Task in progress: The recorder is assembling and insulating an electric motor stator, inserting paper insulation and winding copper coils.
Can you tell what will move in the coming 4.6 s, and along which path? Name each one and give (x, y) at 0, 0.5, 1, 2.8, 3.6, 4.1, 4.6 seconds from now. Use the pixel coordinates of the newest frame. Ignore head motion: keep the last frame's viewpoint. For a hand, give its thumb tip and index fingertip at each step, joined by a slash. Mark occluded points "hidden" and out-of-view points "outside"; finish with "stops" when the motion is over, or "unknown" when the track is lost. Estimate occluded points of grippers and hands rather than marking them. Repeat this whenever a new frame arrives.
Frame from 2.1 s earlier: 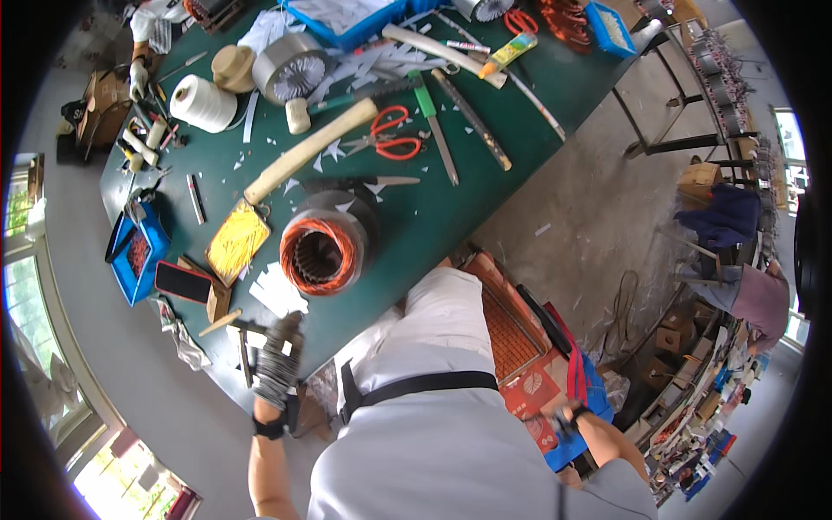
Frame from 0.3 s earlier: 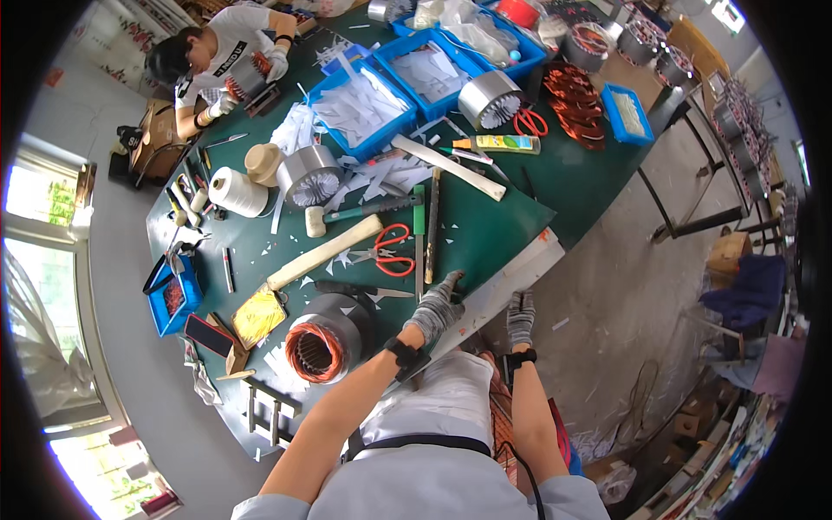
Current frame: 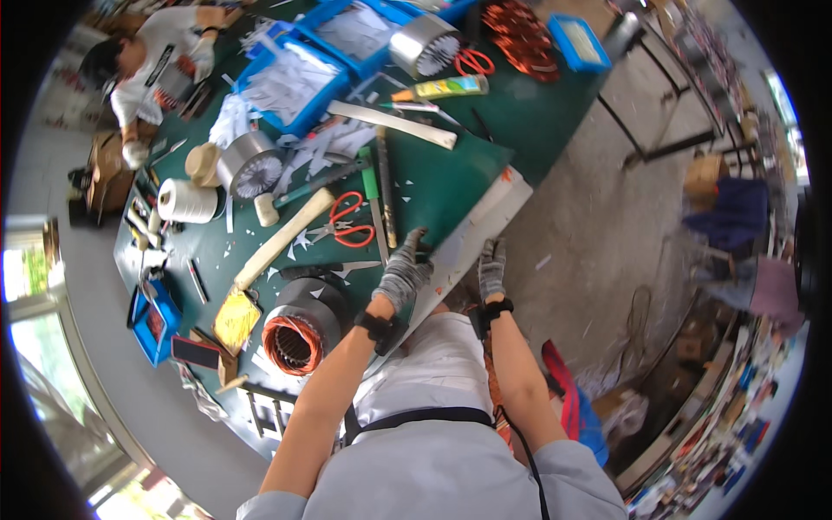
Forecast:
left hand: (429, 267)/(426, 233) (436, 276)/(438, 238) (467, 260)/(488, 230) (472, 263)/(489, 234) (298, 372)/(293, 363) (310, 352)/(305, 338) (291, 402)/(292, 397)
right hand: (485, 242)/(489, 236) (470, 258)/(477, 256) (622, 220)/(612, 212) (510, 234)/(508, 238) (436, 284)/(436, 281) (431, 279)/(437, 277) (425, 112)/(427, 105)

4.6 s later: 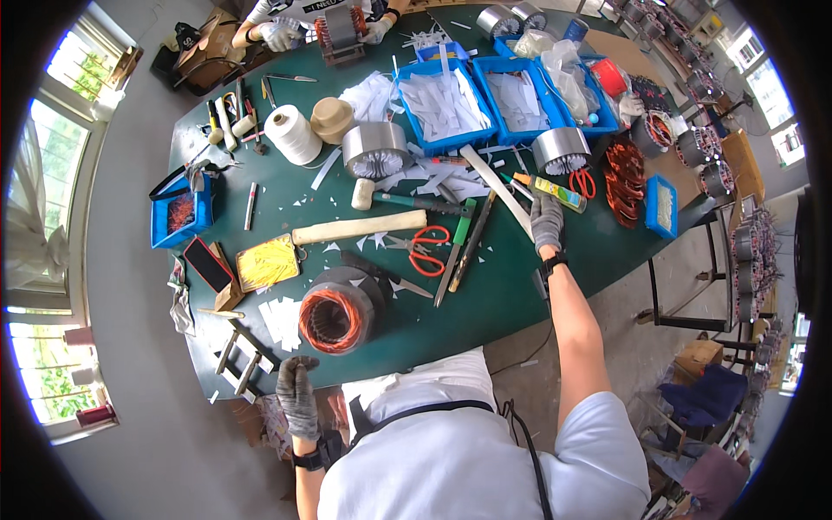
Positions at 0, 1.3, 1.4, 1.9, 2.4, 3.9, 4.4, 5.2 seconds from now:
white marker pen: (519, 187) (499, 179) hidden hidden hidden (546, 256) (543, 245) (538, 227)
left hand: (301, 365)/(305, 361) (409, 274)/(416, 272) (408, 273)/(415, 272) (403, 275)/(410, 275) (401, 277)/(408, 277) (346, 325)/(351, 320) (294, 301)/(302, 300) (377, 287)/(368, 275)
right hand: (534, 199)/(538, 195) (506, 188)/(506, 170) (502, 187)/(500, 169) (511, 182)/(508, 163) (501, 192)/(499, 179) (566, 219)/(546, 237) (525, 210)/(530, 206) (395, 323)/(380, 253)

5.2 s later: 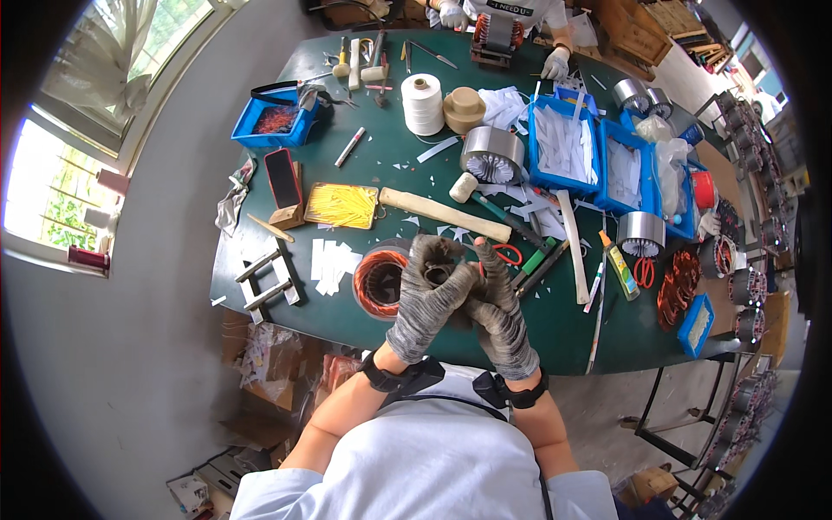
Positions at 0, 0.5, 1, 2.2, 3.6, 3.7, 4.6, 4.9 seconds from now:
white binding cord: hidden hidden hidden (370, 148) (237, 175) (229, 186) outside (258, 360)
white cord spool: (421, 104) (421, 104) (421, 104) (426, 105) (419, 125) stops
left hand: (468, 268)/(462, 254) (467, 266)/(455, 258) (238, 192)/(243, 173) (353, 187)/(363, 195) (180, 243)/(195, 255) (174, 255)/(189, 265) (63, 290)/(63, 280) (121, 396)/(120, 392)
right hand: (471, 307)/(483, 240) (498, 279)/(465, 238) (592, 102)/(566, 109) (436, 117)/(441, 87) (327, 153)/(304, 127) (344, 136)/(320, 110) unknown

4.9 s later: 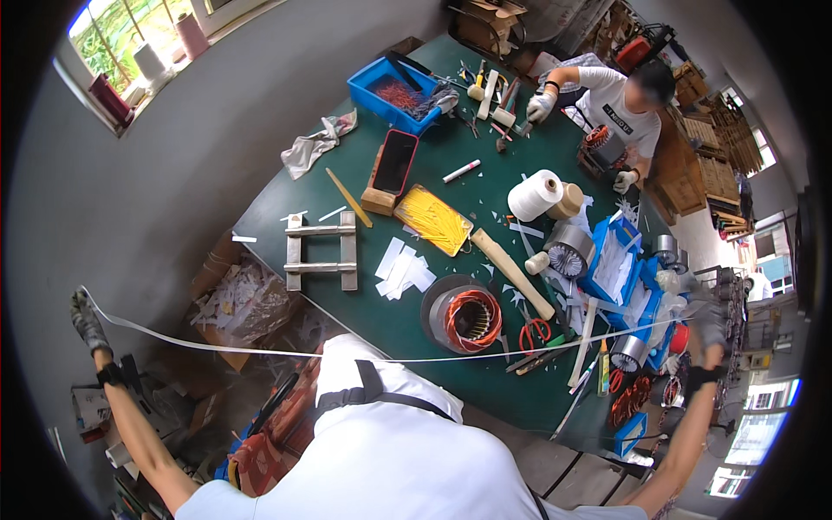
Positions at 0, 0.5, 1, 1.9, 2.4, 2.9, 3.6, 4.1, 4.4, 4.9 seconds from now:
red-handled scissors: (533, 330) (533, 330) (533, 330) (533, 330) (533, 330) (533, 330) (530, 340) (538, 278) (538, 268) (539, 329)
white binding cord: (383, 360) (460, 404) (427, 342) (483, 379) (489, 252) (417, 320) (482, 282) (493, 276) (494, 293) (496, 330)
left hand: (92, 266)/(91, 260) (82, 294)/(80, 294) (112, 389)/(112, 387) (96, 322)/(96, 316) (456, 263)/(460, 257) (293, 270)/(290, 267) (506, 245)/(506, 247) (521, 239)/(519, 244) (516, 248)/(521, 249) (395, 192)/(395, 185)
right hand: (692, 315)/(695, 298) (782, 227)/(787, 227) (690, 241)/(689, 224) (601, 166)/(595, 148) (514, 225)/(519, 221) (514, 304)/(521, 297) (531, 344)/(538, 329) (537, 272)/(519, 275) (527, 264)/(514, 265) (524, 333)/(530, 326)

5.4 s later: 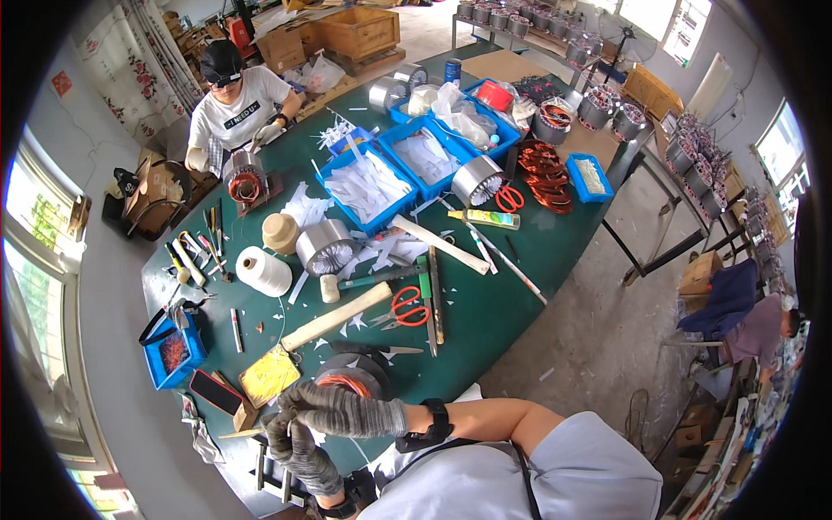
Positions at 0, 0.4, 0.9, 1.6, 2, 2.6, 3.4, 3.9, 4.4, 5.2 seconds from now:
white binding cord: (359, 450) (365, 453) (358, 442) (337, 440) (336, 432) (335, 422) (317, 434) (349, 509) (305, 452) (473, 460)
left hand: (299, 422)/(296, 416) (297, 446)/(303, 438) (345, 445)/(337, 441) (328, 441)/(318, 438) (328, 436)/(318, 433) (334, 427)/(320, 420) (295, 439)/(296, 427) outside (205, 491)/(196, 474) unknown
right hand: (304, 424)/(289, 415) (343, 429)/(339, 421) (347, 434)/(342, 425) (326, 431)/(316, 422) (323, 420)/(311, 413) (320, 418)/(312, 411) (312, 408)/(305, 410) (534, 208)/(535, 199) (380, 413)/(371, 405) (582, 255)/(582, 255)

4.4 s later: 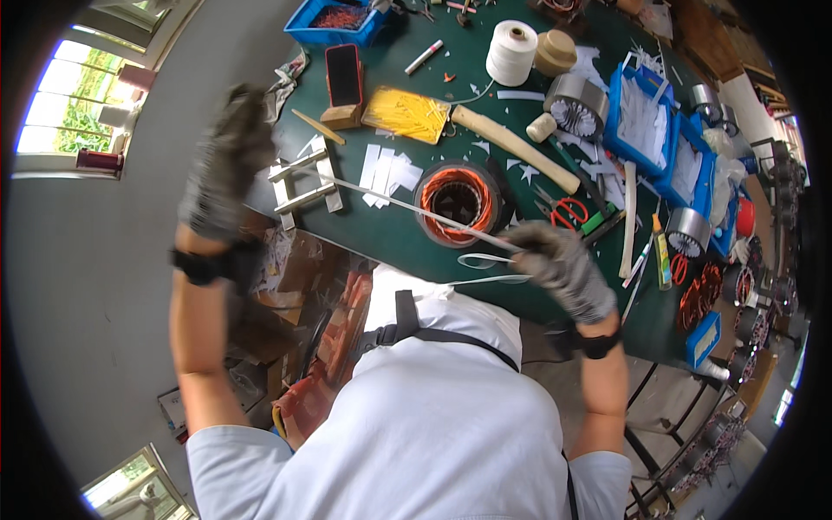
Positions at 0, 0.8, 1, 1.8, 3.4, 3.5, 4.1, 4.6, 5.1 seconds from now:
white binding cord: (416, 209) (501, 387) (434, 308) (437, 308) (430, 294) (431, 287) (428, 285) stops
left hand: (247, 128)/(258, 105) (62, 157)/(60, 147) (97, 121)/(94, 106) (235, 160)/(238, 141) (422, 305)/(422, 306) (409, 296)/(413, 300) (420, 284)/(428, 288) (418, 289)/(421, 286) (418, 293)/(425, 288)
right hand: (517, 267)/(509, 248) (646, 365)/(645, 365) (629, 354)/(634, 352) (502, 354)/(505, 350) (460, 285)/(456, 283) (448, 309)/(457, 295) (430, 296)/(434, 294) (431, 288)/(432, 283) (435, 284)/(437, 280)

